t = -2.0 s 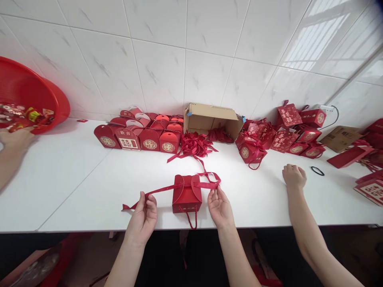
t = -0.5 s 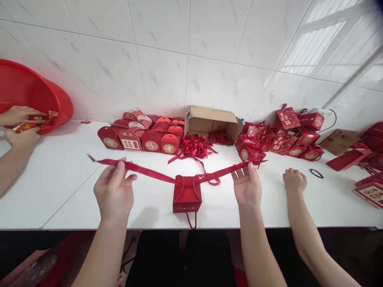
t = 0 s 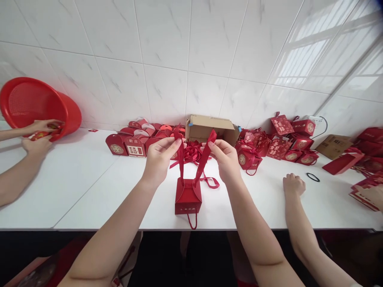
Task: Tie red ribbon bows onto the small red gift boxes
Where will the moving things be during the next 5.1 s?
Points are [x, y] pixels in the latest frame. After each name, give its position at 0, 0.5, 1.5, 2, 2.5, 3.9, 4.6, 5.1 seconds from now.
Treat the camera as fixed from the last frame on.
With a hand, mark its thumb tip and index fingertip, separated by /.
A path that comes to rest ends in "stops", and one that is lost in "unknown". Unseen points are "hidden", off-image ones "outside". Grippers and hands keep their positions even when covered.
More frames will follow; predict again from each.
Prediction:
small red gift box with cord handle: [188, 197] [188, 197] [188, 197] [188, 197] [188, 197] [194, 201] [194, 200] [189, 200]
red satin ribbon: [189, 183] [192, 157] [188, 177] [186, 187] [188, 188] [200, 191] [196, 186] [190, 188]
left hand: [182, 141]/[182, 141] [199, 152]/[196, 156] [151, 171]/[147, 160] [169, 186]/[168, 182] [181, 189]/[176, 192] [198, 193]/[198, 194] [193, 187]/[195, 179] [182, 184]/[179, 184]
right hand: [209, 143]/[208, 146] [197, 155]/[193, 151] [230, 176]/[227, 173] [215, 179]/[209, 177] [197, 184]/[203, 197] [206, 198]/[206, 198] [202, 192]/[199, 185] [196, 187]/[192, 190]

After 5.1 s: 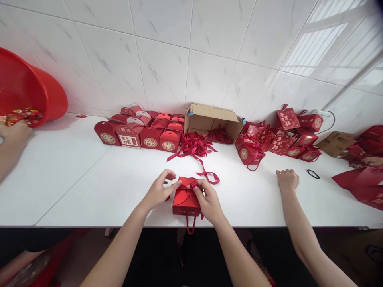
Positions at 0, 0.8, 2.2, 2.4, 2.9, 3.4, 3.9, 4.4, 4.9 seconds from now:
small red gift box with cord handle: [187, 199] [186, 201] [185, 204] [186, 203] [186, 207] [189, 208] [185, 206] stops
red satin ribbon: [189, 187] [186, 186] [186, 190] [190, 187] [192, 193] [192, 200] [187, 199] [185, 204] [187, 201]
left hand: [180, 182]/[176, 181] [183, 184]/[183, 190] [182, 189]/[183, 193] [185, 186]/[183, 186] [187, 193]/[191, 193] [188, 195]/[193, 198] [178, 190]/[182, 195] [182, 198]/[178, 200] [188, 193]/[180, 195]
right hand: [195, 186]/[191, 188] [190, 189]/[186, 189] [190, 191]/[187, 196] [193, 189]/[189, 196] [200, 193]/[197, 186] [194, 188]/[193, 192] [201, 198]/[185, 196] [201, 203]/[182, 204] [200, 197]/[190, 196]

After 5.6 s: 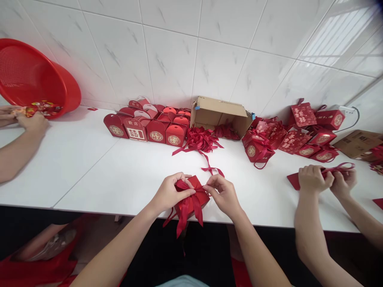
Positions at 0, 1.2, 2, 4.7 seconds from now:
small red gift box with cord handle: [191, 199] [189, 199] [189, 202] [242, 148]
red satin ribbon: [194, 195] [191, 193] [191, 200] [246, 142]
small red gift box with gold emblem: [175, 136] [175, 136] [175, 136] [180, 149]
red satin ribbon: [215, 171] [215, 171] [215, 171] [237, 250]
left hand: [195, 190]/[186, 188] [192, 190]/[192, 191] [187, 197]/[186, 200] [175, 152]/[177, 144]
right hand: [205, 187]/[208, 187] [204, 188]/[208, 195] [206, 194]/[211, 201] [276, 202]/[273, 222]

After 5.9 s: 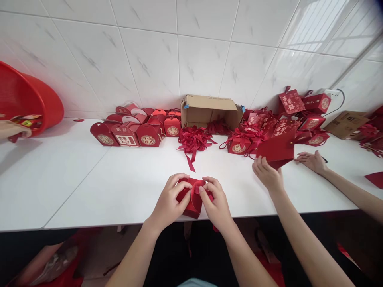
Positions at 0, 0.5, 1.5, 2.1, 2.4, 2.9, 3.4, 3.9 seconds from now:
small red gift box with gold emblem: [193, 198] [193, 198] [187, 197] [182, 200] [182, 201] [182, 201] [185, 198] [187, 197]
red satin ribbon: [203, 192] [202, 193] [204, 196] [177, 187] [176, 189] [175, 190] [187, 188] [189, 190]
left hand: [190, 191]/[194, 190] [189, 191]/[194, 193] [170, 192]/[169, 190] [165, 193]/[162, 191] [166, 195]/[162, 188] [167, 194]/[167, 185] [150, 191]/[148, 182] [170, 183]/[171, 182]
right hand: [201, 187]/[197, 193] [199, 191]/[197, 198] [204, 179]/[201, 187] [182, 187]/[180, 193] [180, 189]/[179, 195] [179, 187]/[176, 192] [195, 180]/[193, 179] [205, 201]/[205, 195]

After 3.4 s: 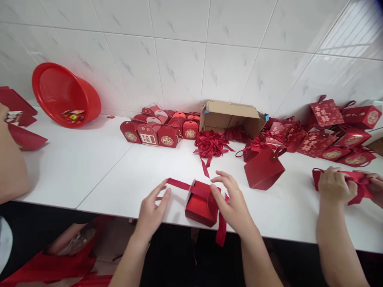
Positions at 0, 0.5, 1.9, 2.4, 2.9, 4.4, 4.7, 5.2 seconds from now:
red satin ribbon: [202, 193] [205, 196] [205, 194] [205, 194] [207, 195] [223, 173] [213, 187] [213, 186]
left hand: [168, 191]/[166, 181] [187, 186]/[188, 185] [179, 190]/[184, 186] [167, 187]/[168, 194] [165, 164]/[170, 172] [219, 176]/[222, 185] [216, 185]/[218, 182] [210, 177]/[212, 171]
right hand: [214, 187]/[211, 185] [221, 210]/[220, 203] [236, 199]/[229, 193] [249, 194]/[248, 196] [254, 177]/[254, 179] [230, 175]/[217, 169] [225, 186]/[214, 187] [226, 187]/[211, 186]

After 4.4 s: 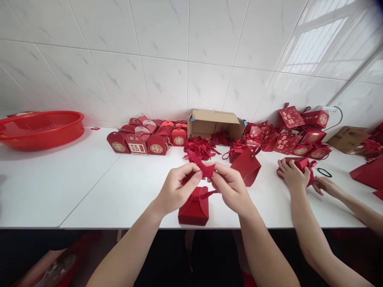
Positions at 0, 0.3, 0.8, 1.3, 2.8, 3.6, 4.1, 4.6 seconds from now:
small red gift box with gold emblem: [194, 208] [194, 208] [194, 208] [194, 208] [194, 208] [195, 207] [200, 209] [201, 212]
red satin ribbon: [206, 171] [198, 183] [198, 183] [195, 193] [196, 199] [196, 200] [200, 200] [202, 194]
left hand: [203, 173]/[206, 181] [201, 182]/[203, 179] [195, 175]/[197, 170] [158, 182]/[150, 176] [190, 200]/[183, 199] [154, 202]/[146, 209] [170, 169]/[163, 164] [198, 163]/[190, 142]
right hand: [211, 172]/[201, 168] [208, 181]/[199, 183] [210, 183]/[197, 182] [242, 196]/[239, 192] [207, 197]/[211, 209] [241, 203]/[248, 216] [246, 171]/[231, 172] [231, 184]/[215, 164]

